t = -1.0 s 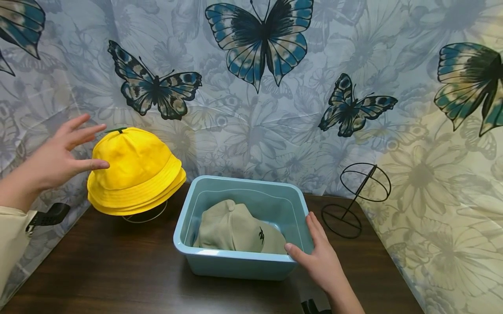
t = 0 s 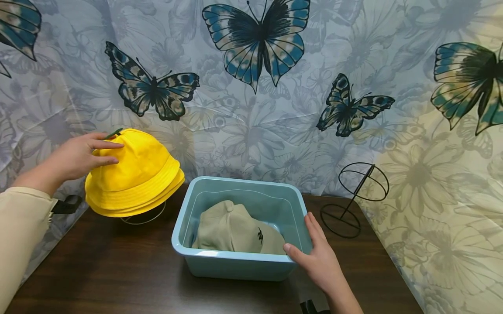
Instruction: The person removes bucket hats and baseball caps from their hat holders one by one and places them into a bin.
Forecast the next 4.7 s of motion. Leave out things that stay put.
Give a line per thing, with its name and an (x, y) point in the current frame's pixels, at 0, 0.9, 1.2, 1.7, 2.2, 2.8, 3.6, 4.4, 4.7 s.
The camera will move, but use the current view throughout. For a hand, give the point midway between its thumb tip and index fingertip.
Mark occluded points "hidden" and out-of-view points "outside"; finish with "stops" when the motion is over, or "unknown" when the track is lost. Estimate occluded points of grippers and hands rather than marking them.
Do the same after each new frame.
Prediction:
yellow bucket hat with green sprout: (134, 167) (132, 167) (129, 162) (122, 154) (115, 141) (111, 114) (154, 122) (227, 187) (240, 198)
left hand: (125, 154) (119, 147) (114, 140) (100, 129) (87, 114) (68, 83) (123, 87) (217, 150) (233, 165)

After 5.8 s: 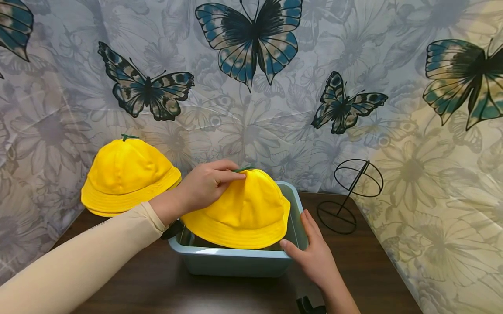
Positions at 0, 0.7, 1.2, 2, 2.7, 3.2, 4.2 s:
yellow bucket hat with green sprout: (241, 210) (236, 222) (235, 226) stops
left hand: (246, 179) (243, 198) (242, 209) (236, 213) (233, 225) (210, 219) (113, 188)

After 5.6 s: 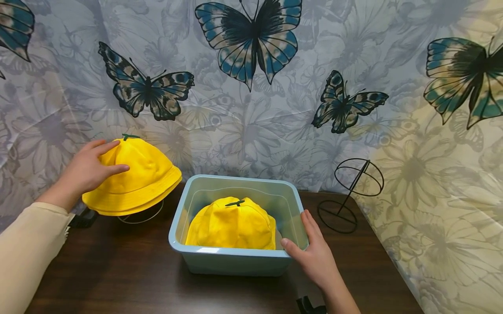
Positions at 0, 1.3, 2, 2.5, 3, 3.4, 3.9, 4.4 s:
yellow bucket hat with green sprout: (133, 174) (133, 174) (135, 174) (134, 174) (135, 175) (134, 175) (131, 172) (128, 160)
left hand: (127, 153) (127, 160) (125, 159) (124, 156) (122, 167) (119, 167) (115, 160) (107, 146)

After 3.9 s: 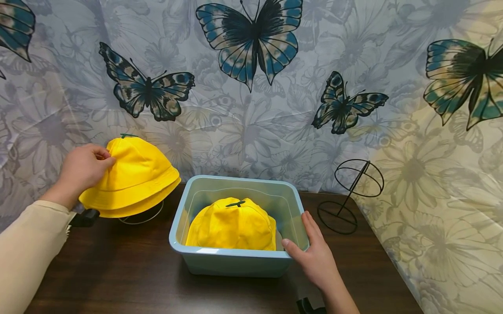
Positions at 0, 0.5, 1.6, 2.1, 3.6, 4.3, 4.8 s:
yellow bucket hat with green sprout: (132, 173) (128, 160) (140, 139) (169, 138) (239, 195) (246, 205) (250, 214)
left hand: (115, 161) (107, 146) (117, 119) (142, 113) (223, 174) (238, 186) (244, 200)

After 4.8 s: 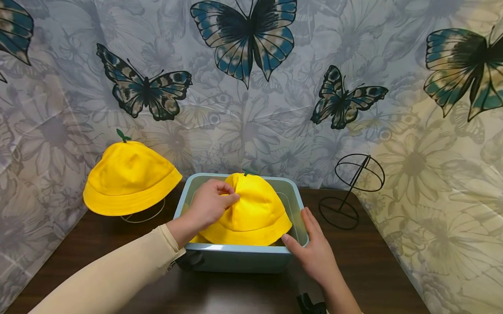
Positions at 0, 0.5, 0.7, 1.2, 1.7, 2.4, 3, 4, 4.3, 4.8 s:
yellow bucket hat with green sprout: (248, 210) (247, 216) (245, 217) (245, 219) (245, 220) (240, 219) stops
left hand: (242, 197) (237, 214) (233, 218) (232, 224) (231, 227) (232, 223) (209, 208) (103, 161) (113, 157) (125, 161)

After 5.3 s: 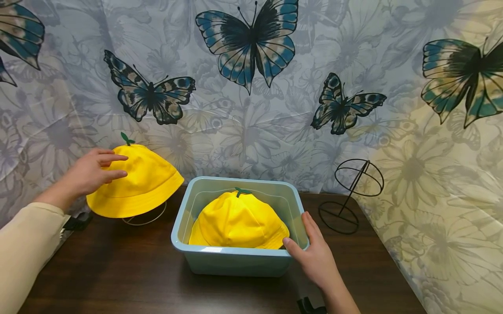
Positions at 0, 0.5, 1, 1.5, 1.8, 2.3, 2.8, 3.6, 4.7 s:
left hand: (132, 167) (133, 167) (131, 169) (131, 169) (130, 168) (129, 168) (128, 167) (123, 164) (124, 152)

